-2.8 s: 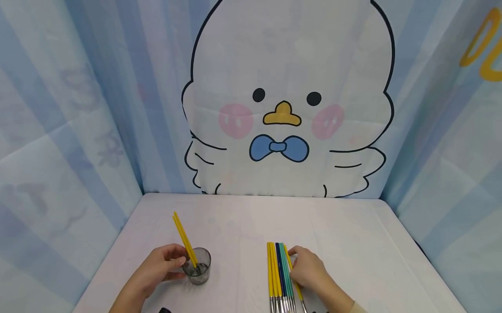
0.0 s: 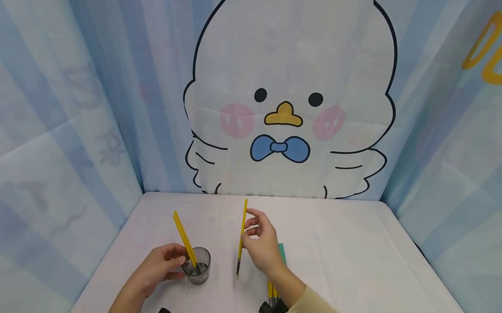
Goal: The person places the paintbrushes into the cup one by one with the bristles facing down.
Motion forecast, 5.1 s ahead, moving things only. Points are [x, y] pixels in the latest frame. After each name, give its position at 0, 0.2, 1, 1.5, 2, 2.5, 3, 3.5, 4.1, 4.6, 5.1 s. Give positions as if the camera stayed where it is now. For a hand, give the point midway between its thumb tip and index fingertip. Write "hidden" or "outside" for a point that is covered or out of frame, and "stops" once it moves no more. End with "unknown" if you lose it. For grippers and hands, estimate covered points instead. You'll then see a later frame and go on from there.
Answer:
yellow paintbrush: [242, 237] [237, 234] [218, 229] [214, 227] [210, 234] [207, 239] [193, 239] stops
right hand: [246, 221] [241, 219] [224, 213] [219, 212] [213, 218] [210, 222] [213, 227] [223, 229] [242, 230] [258, 233] [272, 239]

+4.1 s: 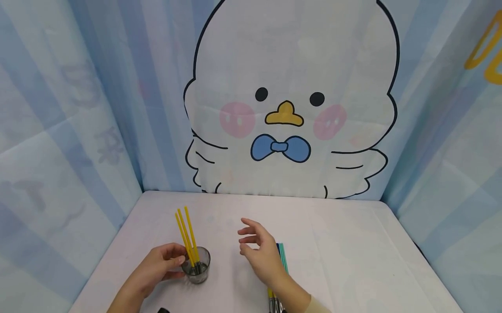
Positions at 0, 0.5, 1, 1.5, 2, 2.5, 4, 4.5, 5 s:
teal paintbrush: [285, 265] [285, 265] [285, 265] [285, 265] [285, 265] [285, 265] [301, 283] stops
right hand: [242, 230] [259, 234] [272, 239] [285, 244] [292, 250] [292, 259] [292, 268] stops

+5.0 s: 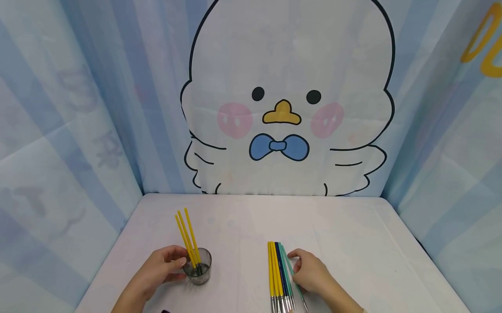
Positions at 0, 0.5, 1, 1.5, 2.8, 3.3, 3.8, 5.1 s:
teal paintbrush: [294, 278] [289, 276] [281, 263] [268, 251] [230, 233] [217, 231] [213, 235] [197, 241]
right hand: [293, 267] [288, 263] [278, 252] [268, 239] [233, 221] [221, 220] [215, 224] [227, 233]

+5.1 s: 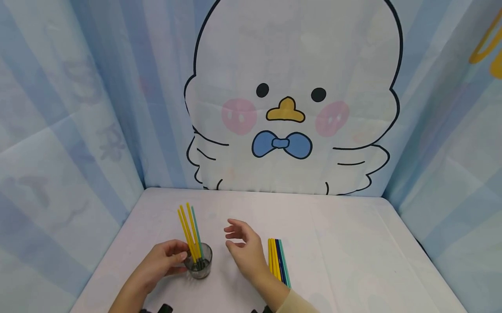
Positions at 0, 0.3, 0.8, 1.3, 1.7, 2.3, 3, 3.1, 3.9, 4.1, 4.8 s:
right hand: [228, 229] [240, 230] [253, 231] [261, 232] [267, 233] [278, 233] [285, 237] [286, 238] [291, 247] [291, 250] [287, 258]

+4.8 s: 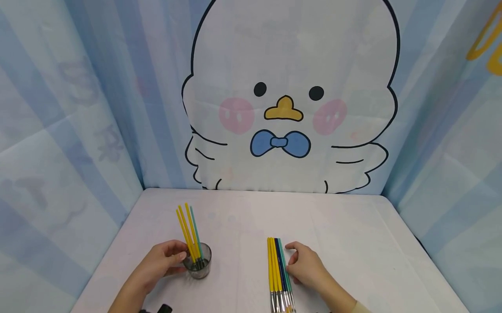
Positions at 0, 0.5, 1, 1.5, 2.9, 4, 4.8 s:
teal paintbrush: [287, 275] [288, 275] [289, 275] [289, 276] [290, 273] [276, 256] [263, 243]
right hand: [287, 257] [288, 258] [289, 259] [288, 259] [288, 256] [275, 242] [263, 228]

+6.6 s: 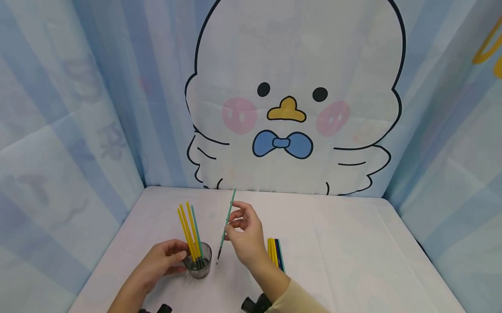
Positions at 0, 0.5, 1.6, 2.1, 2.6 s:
teal paintbrush: [226, 226] [218, 225] [210, 235] [201, 236] [201, 236]
right hand: [231, 213] [223, 213] [211, 224] [213, 225] [217, 228]

